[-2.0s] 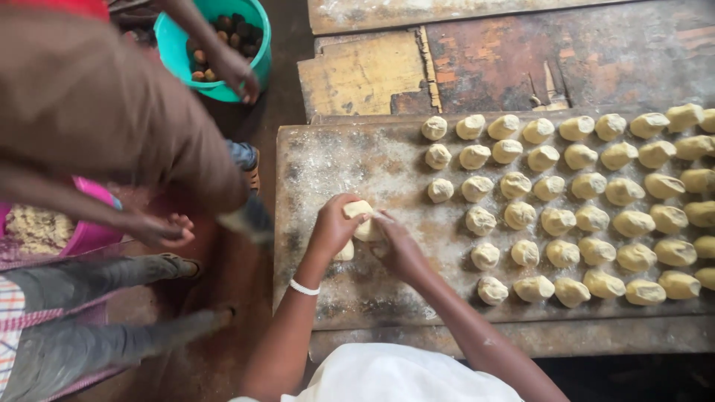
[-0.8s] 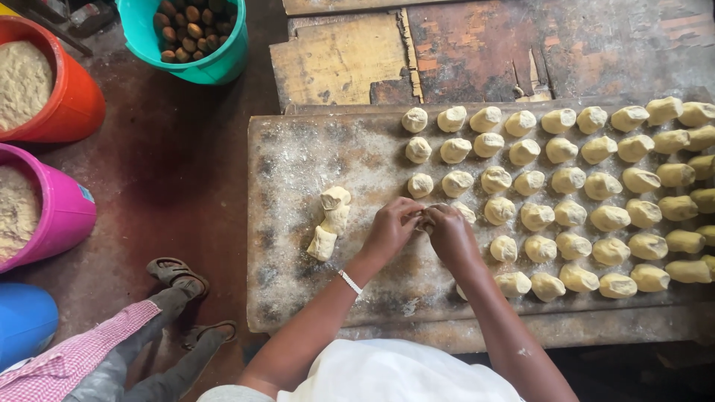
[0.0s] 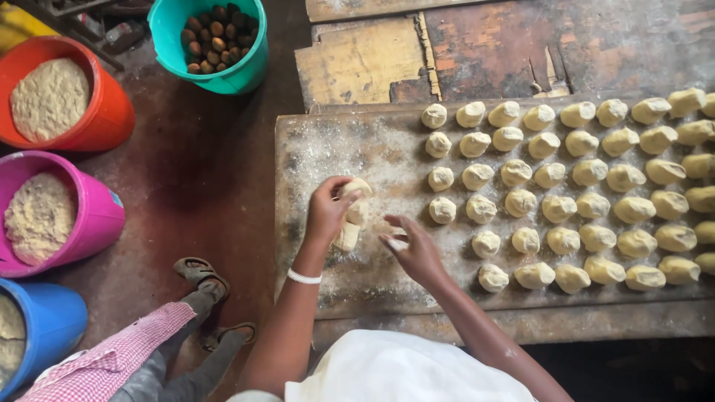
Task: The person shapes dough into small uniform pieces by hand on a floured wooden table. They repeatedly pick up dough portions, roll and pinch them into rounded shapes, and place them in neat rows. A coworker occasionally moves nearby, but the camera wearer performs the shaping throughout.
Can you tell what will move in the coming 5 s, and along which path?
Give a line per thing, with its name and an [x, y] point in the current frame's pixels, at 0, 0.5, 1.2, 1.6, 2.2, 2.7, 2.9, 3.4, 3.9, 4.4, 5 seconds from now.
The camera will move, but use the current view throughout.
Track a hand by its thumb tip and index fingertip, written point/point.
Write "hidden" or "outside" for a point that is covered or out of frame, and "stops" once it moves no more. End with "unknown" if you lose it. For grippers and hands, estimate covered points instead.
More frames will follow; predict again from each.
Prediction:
pale dough piece: [354, 189] [316, 183] [421, 260] [450, 246] stops
pale dough piece: [356, 213] [375, 211] [357, 233] [357, 233] [357, 233] [360, 243] [354, 249] [343, 255] [343, 255] [343, 255] [384, 239]
pale dough piece: [347, 236] [347, 236] [347, 236] [347, 236] [347, 236] [359, 274] [368, 274] [446, 290] [458, 296] [456, 287] [451, 282]
left hand: [360, 193]/[353, 180] [308, 185]/[309, 172] [424, 273]/[426, 250] [435, 250]/[444, 231] [439, 242]/[441, 232] [357, 255]/[354, 234] [353, 256]/[350, 241] [387, 264]/[387, 250] [448, 285]/[449, 273] [426, 269]/[423, 254] [375, 237]/[363, 209]
right hand: [379, 239]/[385, 216] [367, 228]/[377, 212] [421, 271]/[428, 247] [450, 259]/[453, 233] [451, 252]/[452, 230] [360, 275]/[376, 244] [366, 274]/[376, 248] [450, 295]/[459, 257] [462, 293]/[459, 278] [464, 289]/[463, 269] [376, 259]/[367, 238]

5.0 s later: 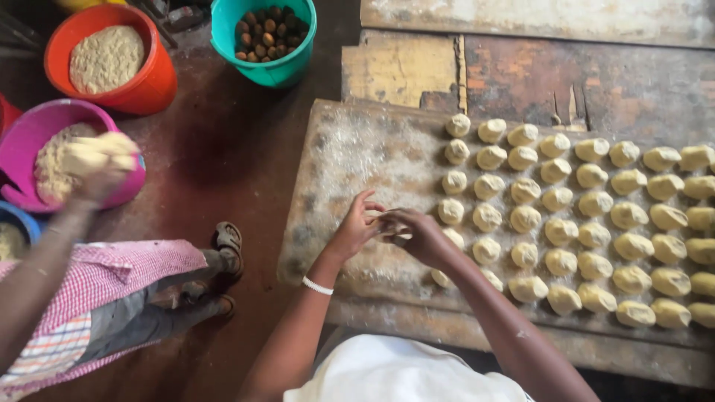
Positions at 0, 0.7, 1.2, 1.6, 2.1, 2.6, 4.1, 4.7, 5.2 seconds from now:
pale dough piece: [393, 229] [426, 133] [432, 125] [435, 120] [429, 111] stops
pale dough piece: hidden [407, 170] [407, 170] [407, 170] [417, 172] [432, 136] stops
pale dough piece: hidden [372, 148] [372, 148] [372, 148] [372, 148] [372, 148] [411, 168] [431, 169] [420, 173]
pale dough piece: hidden [377, 129] [377, 129] [377, 129] [377, 129] [377, 129] hidden [384, 149] hidden
left hand: [387, 220]/[379, 194] [412, 135]/[419, 126] [425, 119]/[435, 115] [426, 119]/[431, 111] [415, 152]/[417, 141] [428, 151]/[431, 139] [390, 137]/[390, 118] [396, 152]/[388, 127] [420, 177]/[422, 163]
right hand: [386, 238]/[380, 217] [426, 137]/[428, 123] [440, 123]/[439, 118] [450, 129]/[444, 109] [422, 201]/[423, 185] [437, 152]/[436, 142] [402, 169]/[410, 147] [422, 178]/[432, 160] [437, 177]/[422, 165]

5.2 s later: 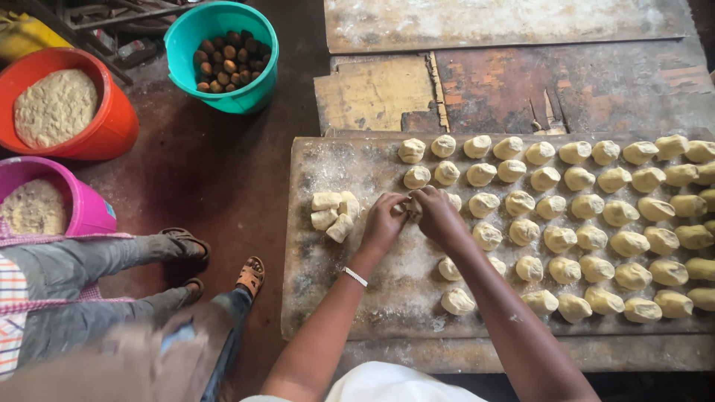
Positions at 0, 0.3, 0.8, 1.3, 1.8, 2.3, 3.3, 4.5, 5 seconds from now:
pale dough piece: hidden hidden hidden [392, 203] [427, 265] [429, 243] [416, 241] [411, 251] [411, 251]
pale dough piece: [340, 229] [340, 229] [340, 229] [340, 229] [340, 229] [340, 229] [340, 229] [351, 247] [429, 273]
pale dough piece: [323, 219] [323, 219] [323, 219] [323, 219] [323, 219] [323, 219] [323, 219] [336, 264] [335, 266]
pale dough piece: [350, 204] [350, 204] [350, 204] [350, 204] [350, 204] [350, 204] [350, 204] [339, 233] [339, 242]
pale dough piece: [326, 200] [326, 200] [326, 200] [326, 200] [326, 200] [326, 200] [326, 200] [318, 251] [322, 251]
left hand: [410, 212]/[410, 197] [410, 210]/[412, 198] [410, 207]/[407, 195] [401, 210]/[389, 182] [412, 243]/[407, 206] [414, 215]/[419, 197] [409, 232]/[412, 225] [332, 249]/[326, 244] [332, 254]/[319, 246]
right hand: [426, 210]/[411, 199] [423, 205]/[413, 200] [425, 175]/[420, 168] [424, 176]/[417, 161] [429, 267]/[424, 249] [422, 248]/[423, 235] [417, 241]/[416, 227] [347, 245]/[364, 240] [438, 260]/[428, 258]

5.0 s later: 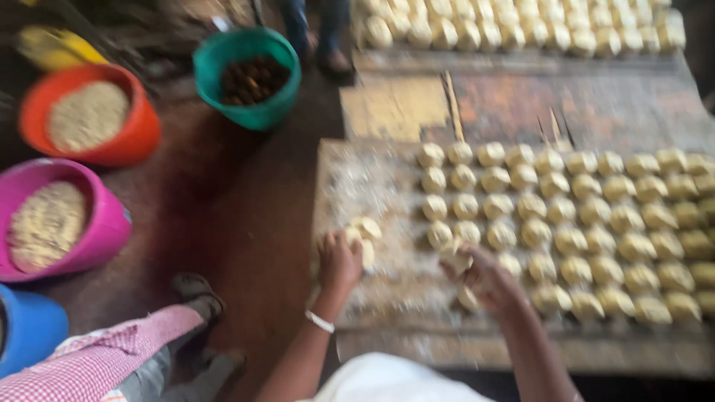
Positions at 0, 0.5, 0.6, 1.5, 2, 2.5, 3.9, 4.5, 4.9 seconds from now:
pale dough piece: [456, 258] [441, 266] stops
pale dough piece: [362, 253] [361, 256] [361, 256] [361, 256] [365, 246] hidden [436, 297] [442, 304] [442, 304]
pale dough piece: [365, 228] [365, 228] [365, 228] [365, 228] [365, 228] [365, 228] [365, 228] [396, 230] [415, 212]
pale dough piece: [352, 237] [344, 244] [344, 244] [344, 244] [348, 235] [356, 244] [351, 238] [352, 245] [350, 256]
left hand: [359, 242]/[346, 235] [410, 261]/[411, 249] [428, 269]/[429, 257] [406, 254]/[404, 241] [355, 238]/[344, 227] [366, 252]/[360, 239] [365, 261]/[355, 242] [354, 257]/[352, 239] [384, 234]/[379, 211]
right hand: [464, 246]/[453, 246] [447, 276]/[445, 252] [443, 275]/[447, 252] [445, 277]/[440, 257] [356, 257]/[371, 234] [437, 280]/[433, 258] [436, 297]/[429, 281] [398, 237]/[395, 222] [426, 213]/[414, 203]

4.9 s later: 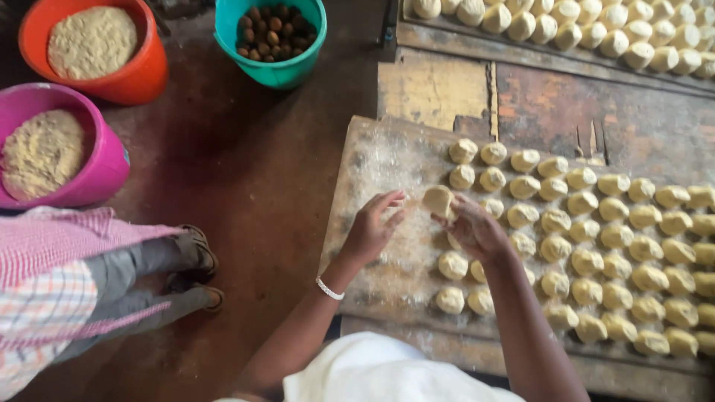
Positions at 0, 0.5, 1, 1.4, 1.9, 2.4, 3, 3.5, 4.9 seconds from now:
pale dough piece: [438, 201] [427, 151] [428, 144] stops
pale dough piece: [364, 238] [360, 251] [360, 251] [360, 251] [374, 242] [443, 180] [435, 176] stops
left hand: [406, 221]/[403, 196] [416, 159]/[417, 150] [417, 147]/[421, 136] [392, 184]/[394, 167] [380, 252]/[379, 229] [423, 184]/[431, 161] [425, 175]/[428, 166] [423, 173]/[428, 163] [442, 88]/[437, 69]
right hand: [451, 204]/[438, 192] [425, 158]/[428, 148] [431, 146]/[428, 136] [449, 164]/[447, 151] [389, 258]/[392, 232] [440, 185]/[445, 174] [430, 182]/[442, 159] [431, 177]/[432, 161] [464, 110]/[480, 103]

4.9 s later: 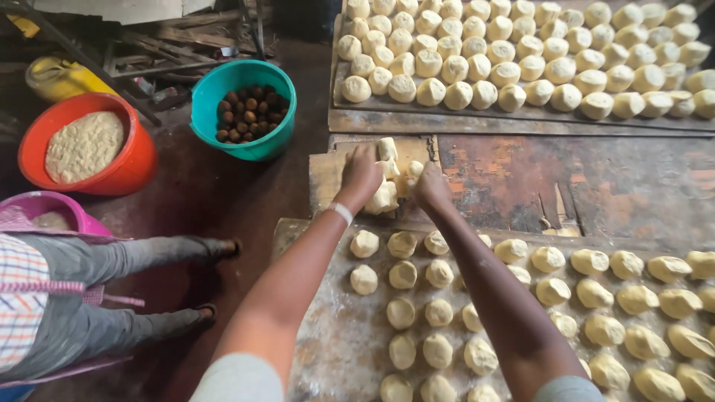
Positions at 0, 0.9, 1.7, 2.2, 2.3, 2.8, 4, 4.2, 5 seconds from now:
pale dough piece: [412, 174] [436, 212] [368, 293] stops
pale dough piece: [387, 150] [344, 132] [277, 384] [294, 380] [313, 369] [388, 326] [357, 338] stops
pale dough piece: [387, 170] [338, 162] outside outside outside [304, 382] [336, 349] [342, 379] [371, 362]
left hand: [381, 166]/[374, 148] [321, 153]/[334, 131] [281, 393]/[297, 352] [295, 390]/[317, 354] [304, 394]/[328, 362] [322, 366]/[328, 363] [330, 326]/[343, 311] [317, 354]/[349, 347] [366, 363]/[370, 345]
right hand: [409, 183]/[426, 174] [438, 214]/[431, 202] [376, 296]/[367, 285] [360, 327]/[352, 305] [351, 369]/[340, 341] [395, 336]/[397, 318] [351, 367]/[352, 342] [347, 390]/[352, 360] [369, 359]/[378, 338]

